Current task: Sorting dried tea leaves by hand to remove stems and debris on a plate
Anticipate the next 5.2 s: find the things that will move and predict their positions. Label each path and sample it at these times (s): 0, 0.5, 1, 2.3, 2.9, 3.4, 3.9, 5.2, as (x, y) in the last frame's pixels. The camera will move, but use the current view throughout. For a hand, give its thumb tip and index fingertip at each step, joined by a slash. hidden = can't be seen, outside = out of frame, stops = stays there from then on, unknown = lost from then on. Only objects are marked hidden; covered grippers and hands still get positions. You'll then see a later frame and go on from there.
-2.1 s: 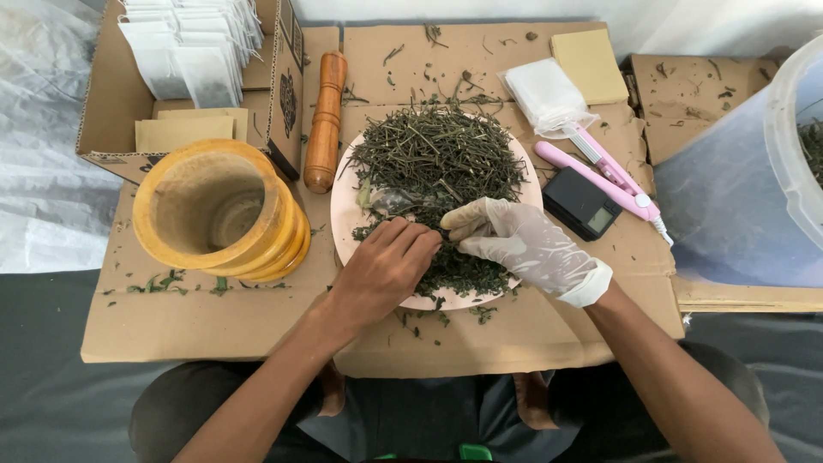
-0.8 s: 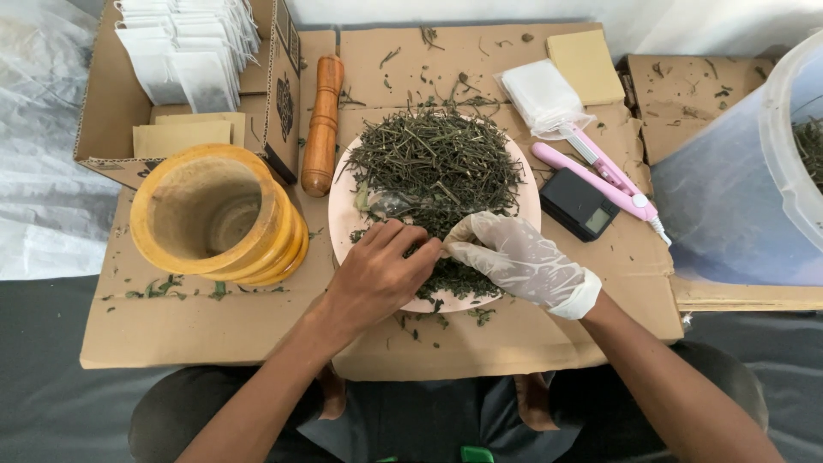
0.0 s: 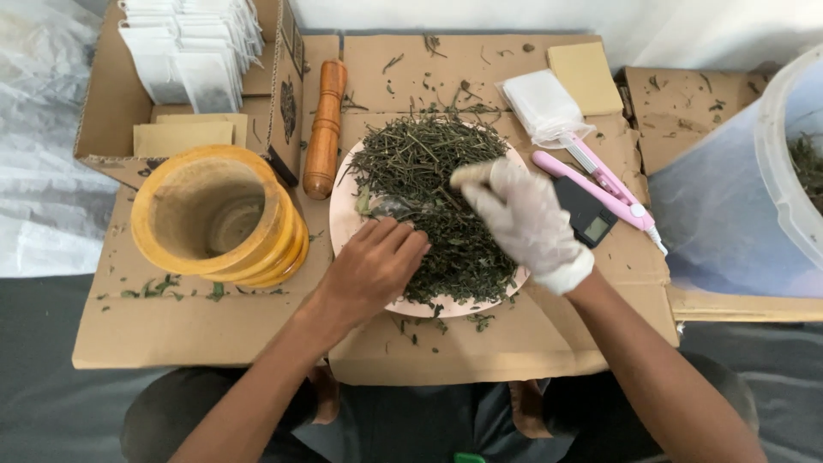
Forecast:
left hand: (421, 241)/(413, 244) (394, 240)/(387, 242) (441, 305)/(419, 293) (413, 256)/(414, 259) (392, 243)/(392, 243) (413, 247)/(410, 254) (420, 244)/(414, 250) (422, 242)/(416, 244)
right hand: (465, 191)/(455, 180) (475, 230)/(467, 217) (481, 278)/(485, 237) (491, 273)/(487, 260) (478, 255)/(474, 239) (471, 259)/(461, 243) (463, 260)/(460, 238) (461, 251)/(457, 240)

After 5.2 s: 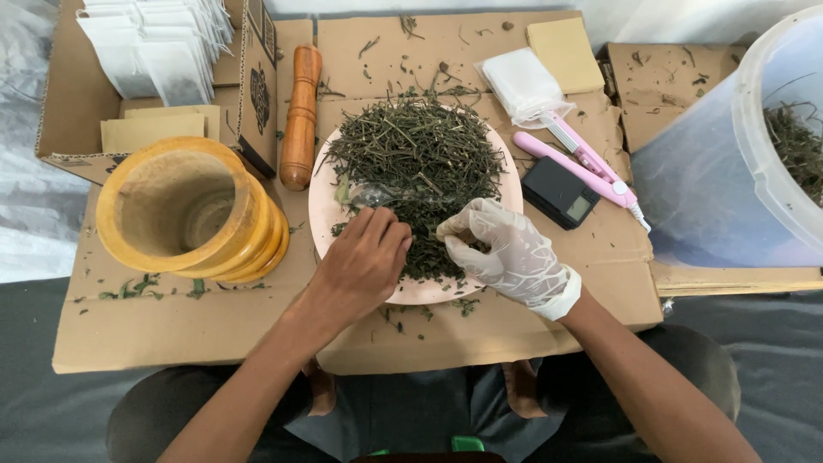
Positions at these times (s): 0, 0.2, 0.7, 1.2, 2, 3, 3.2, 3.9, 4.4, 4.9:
left hand: (408, 236)/(402, 239) (406, 236)/(400, 239) (400, 229)/(395, 230) (396, 231)/(393, 226) (402, 232)/(404, 222) (397, 225)/(401, 220) (391, 222)/(391, 215) (390, 224)/(395, 212) (401, 232)/(401, 228) (410, 237)/(408, 231)
right hand: (447, 244)/(443, 234) (464, 201)/(461, 194) (444, 140)/(443, 138) (457, 238)/(458, 218) (456, 224)/(457, 207) (459, 245)/(464, 227) (451, 235)/(450, 207) (414, 243)/(415, 234) (434, 235)/(430, 225) (430, 236)/(422, 228)

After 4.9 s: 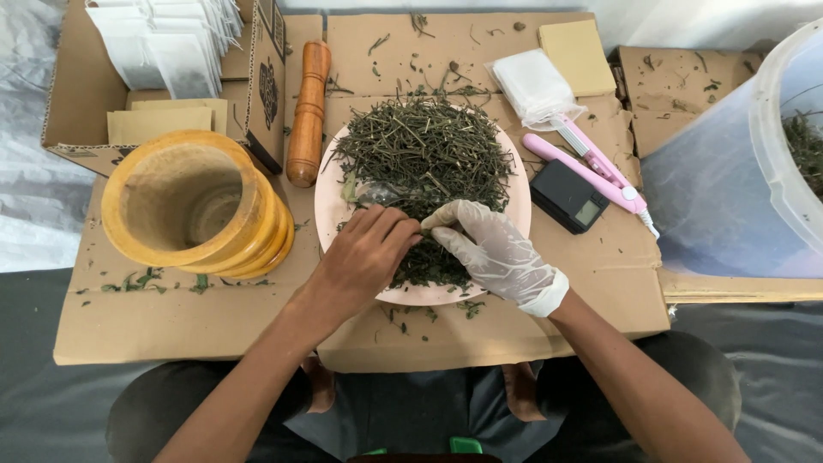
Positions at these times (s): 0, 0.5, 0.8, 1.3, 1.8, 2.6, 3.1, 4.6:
left hand: (416, 233)/(415, 227) (412, 231)/(409, 229) (421, 238)/(407, 236) (429, 236)/(415, 237) (423, 233)/(417, 231) (367, 242)/(368, 231) (371, 233)/(372, 227) (407, 226)/(391, 229)
right hand: (436, 232)/(429, 224) (444, 229)/(436, 220) (443, 225)/(431, 218) (443, 231)/(431, 220) (436, 236)/(433, 225) (455, 251)/(449, 227) (455, 242)/(448, 230) (465, 220)/(462, 212)

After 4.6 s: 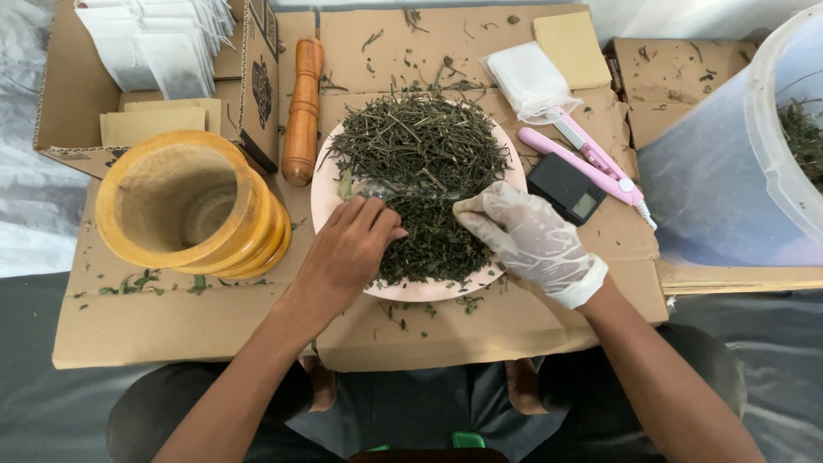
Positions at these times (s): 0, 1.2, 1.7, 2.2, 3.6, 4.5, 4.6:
left hand: (406, 225)/(391, 229) (426, 226)/(418, 243) (400, 209)/(404, 218) (386, 229)/(381, 234) (402, 224)/(401, 227) (400, 220)/(396, 220) (405, 227)/(394, 223)
right hand: (464, 219)/(460, 211) (422, 256)/(425, 242) (454, 245)/(450, 223) (440, 243)/(432, 234) (434, 238)/(429, 223) (474, 180)/(476, 171) (485, 152)/(488, 140)

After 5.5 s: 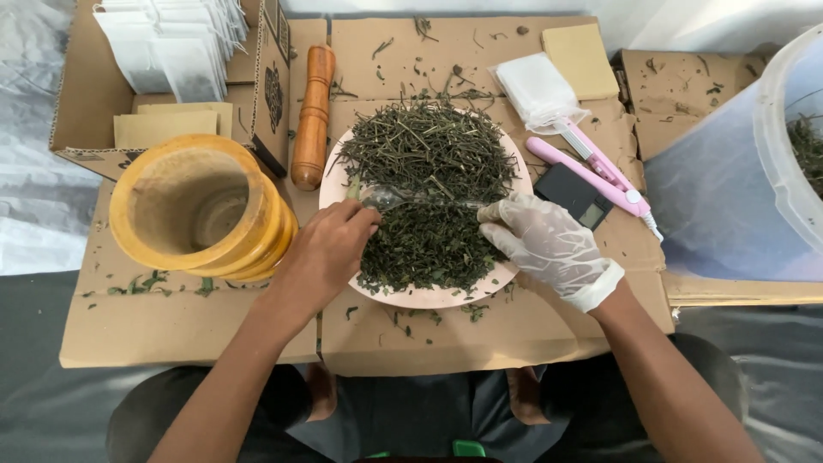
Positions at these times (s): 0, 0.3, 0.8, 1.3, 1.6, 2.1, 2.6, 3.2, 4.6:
left hand: (373, 228)/(375, 223) (376, 222)/(377, 220) (392, 224)/(389, 228) (383, 254)/(379, 246) (377, 270)/(378, 259) (377, 254)/(392, 246) (390, 259)/(397, 243) (389, 240)/(401, 227) (435, 259)/(451, 247)
right hand: (485, 237)/(483, 224) (474, 243)/(473, 220) (450, 269)/(438, 227) (458, 249)/(452, 221) (469, 278)/(456, 251) (460, 257)/(449, 235) (448, 264)/(431, 235) (471, 227)/(465, 209) (469, 268)/(465, 244)

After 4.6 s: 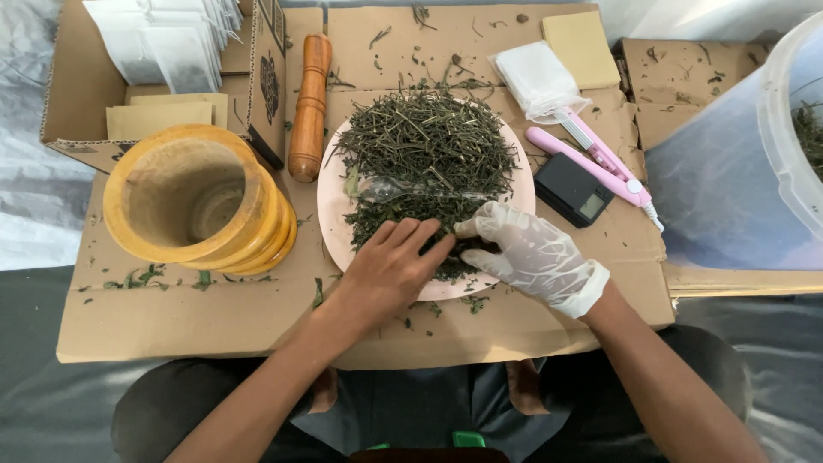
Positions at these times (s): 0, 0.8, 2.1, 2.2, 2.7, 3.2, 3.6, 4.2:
left hand: (433, 253)/(449, 240) (426, 243)/(430, 237) (438, 245)/(435, 234) (444, 249)/(436, 237) (433, 234)/(426, 230) (422, 241)/(425, 244) (420, 244)/(430, 235) (432, 243)/(437, 235)
right hand: (468, 261)/(463, 237) (473, 235)/(470, 227) (463, 235)/(460, 229) (462, 231)/(456, 229) (470, 240)/(467, 230) (457, 254)/(459, 245) (476, 236)/(474, 224) (464, 251)/(462, 235)

